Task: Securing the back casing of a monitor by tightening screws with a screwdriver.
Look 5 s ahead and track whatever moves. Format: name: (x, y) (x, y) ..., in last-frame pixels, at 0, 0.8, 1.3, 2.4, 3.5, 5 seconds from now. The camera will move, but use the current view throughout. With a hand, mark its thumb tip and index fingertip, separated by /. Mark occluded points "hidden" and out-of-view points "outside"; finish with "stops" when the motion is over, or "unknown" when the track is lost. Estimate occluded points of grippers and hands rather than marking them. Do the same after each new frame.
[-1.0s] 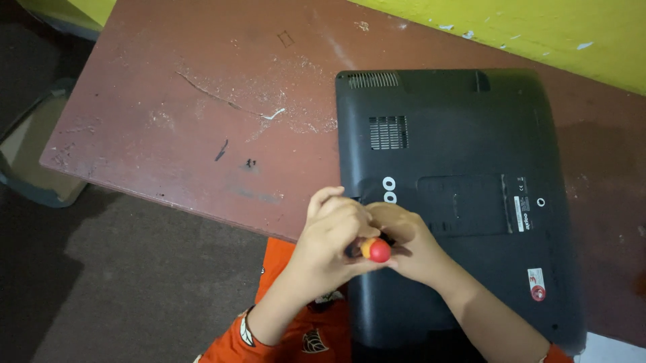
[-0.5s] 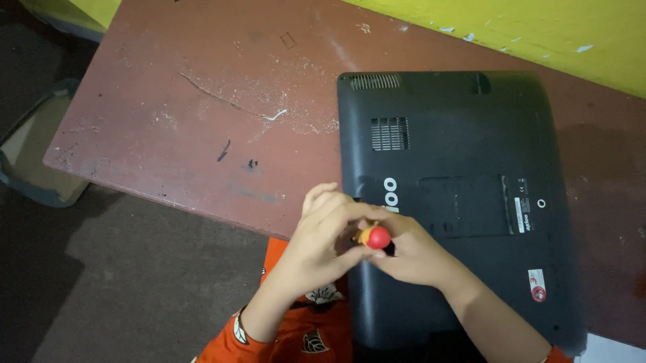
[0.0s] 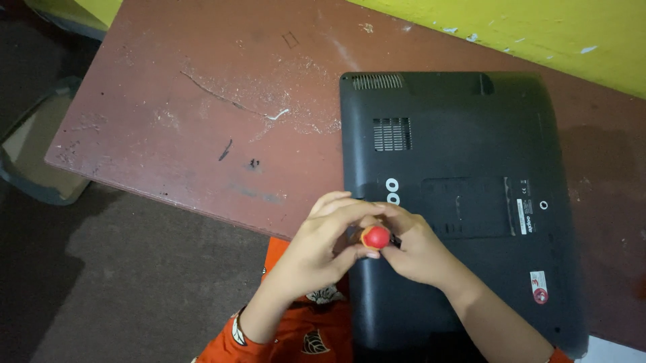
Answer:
yellow screwdriver with red cap: (373, 237) (377, 238) (378, 247) (376, 242) (393, 236) (382, 231)
left hand: (379, 254)/(379, 207) (380, 266)/(371, 202) (390, 272)/(381, 212) (246, 221)/(254, 208) (249, 221)/(255, 208) (252, 220)/(258, 208)
right hand: (367, 243)/(363, 215) (364, 236)/(360, 241) (358, 255)/(364, 242) (360, 253)/(345, 236) (363, 244)/(365, 233) (378, 235)/(356, 230)

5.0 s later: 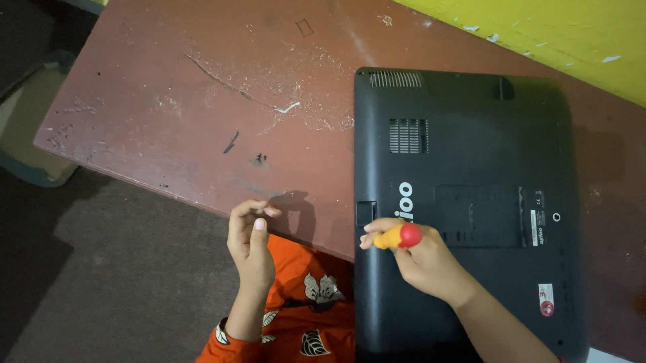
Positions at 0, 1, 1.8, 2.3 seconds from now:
yellow screwdriver with red cap: (394, 237) (393, 244) (412, 235) (419, 225)
left hand: (258, 219)/(265, 207) (259, 218)/(264, 206) (360, 243)/(351, 230) (276, 193)/(273, 197)
right hand: (388, 241)/(366, 234) (387, 245)/(366, 243) (398, 237)/(381, 233) (399, 230)/(389, 222)

